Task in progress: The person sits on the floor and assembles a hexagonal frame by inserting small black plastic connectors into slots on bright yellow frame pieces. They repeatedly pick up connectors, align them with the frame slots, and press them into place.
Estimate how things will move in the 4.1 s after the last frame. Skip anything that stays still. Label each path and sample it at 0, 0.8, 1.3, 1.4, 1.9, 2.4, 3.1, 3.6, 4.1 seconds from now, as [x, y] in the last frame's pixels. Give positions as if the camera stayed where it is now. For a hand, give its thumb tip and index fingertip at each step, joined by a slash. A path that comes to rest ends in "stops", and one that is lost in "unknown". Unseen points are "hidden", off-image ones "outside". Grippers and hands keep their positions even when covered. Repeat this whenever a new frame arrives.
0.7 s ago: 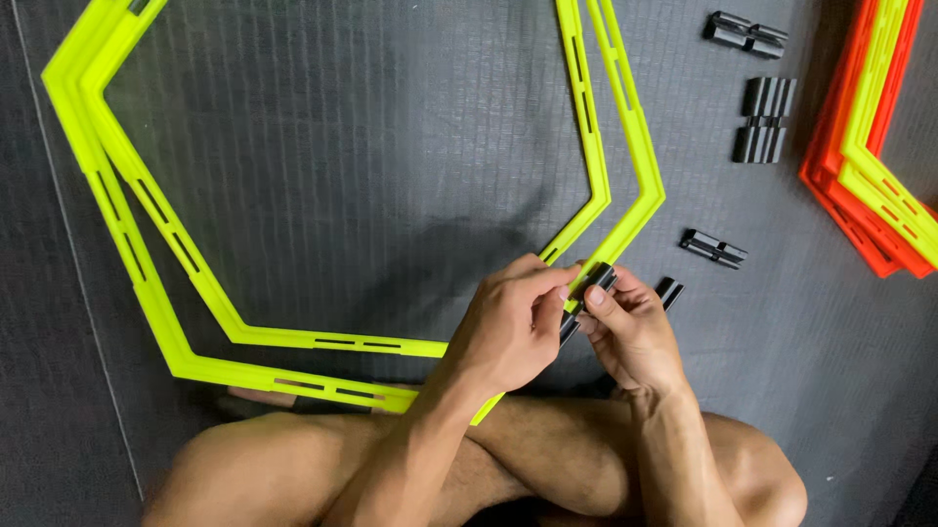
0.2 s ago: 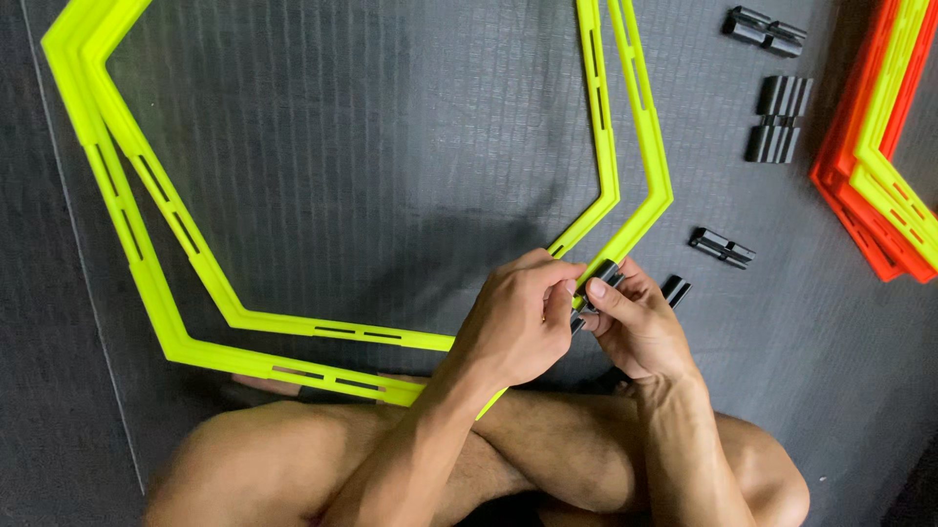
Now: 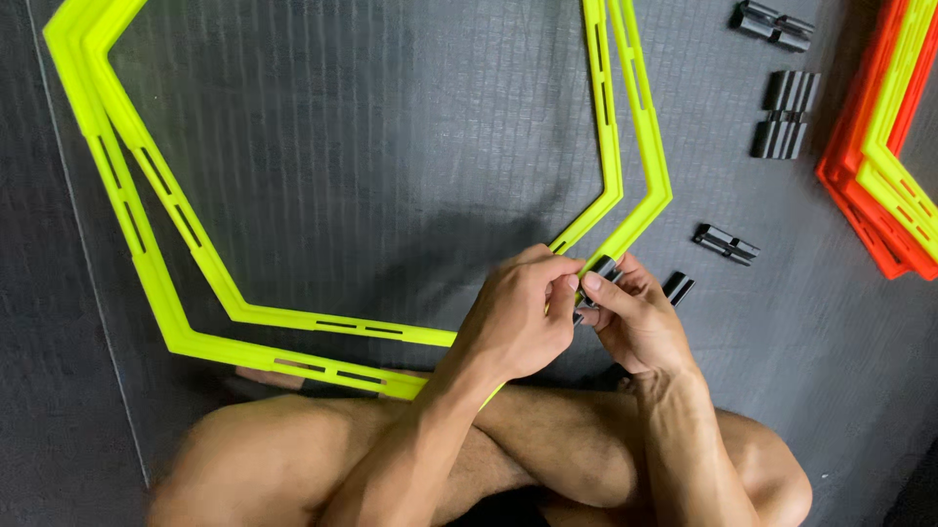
yellow hexagonal frame: [361, 129] [404, 99] [410, 103] [414, 100] [421, 101] [419, 111] [451, 109] [667, 404] hidden
black plastic connector: [591, 288] [587, 289] [592, 290] [595, 291] [603, 303] [613, 308] [592, 293] [724, 424] hidden
left hand: [569, 278]/[585, 278] [574, 273]/[592, 257] [583, 281]/[601, 260] [582, 275]/[594, 253] [591, 284]/[604, 265] [597, 293]/[610, 272] [597, 372]/[576, 294] outside/[628, 513] unknown
right hand: [587, 278]/[585, 266] [603, 284]/[600, 271] [600, 284]/[601, 272] [607, 286]/[606, 272] [620, 299]/[615, 258] [640, 309]/[614, 258] [617, 281]/[603, 261] [753, 394]/[758, 393] unknown

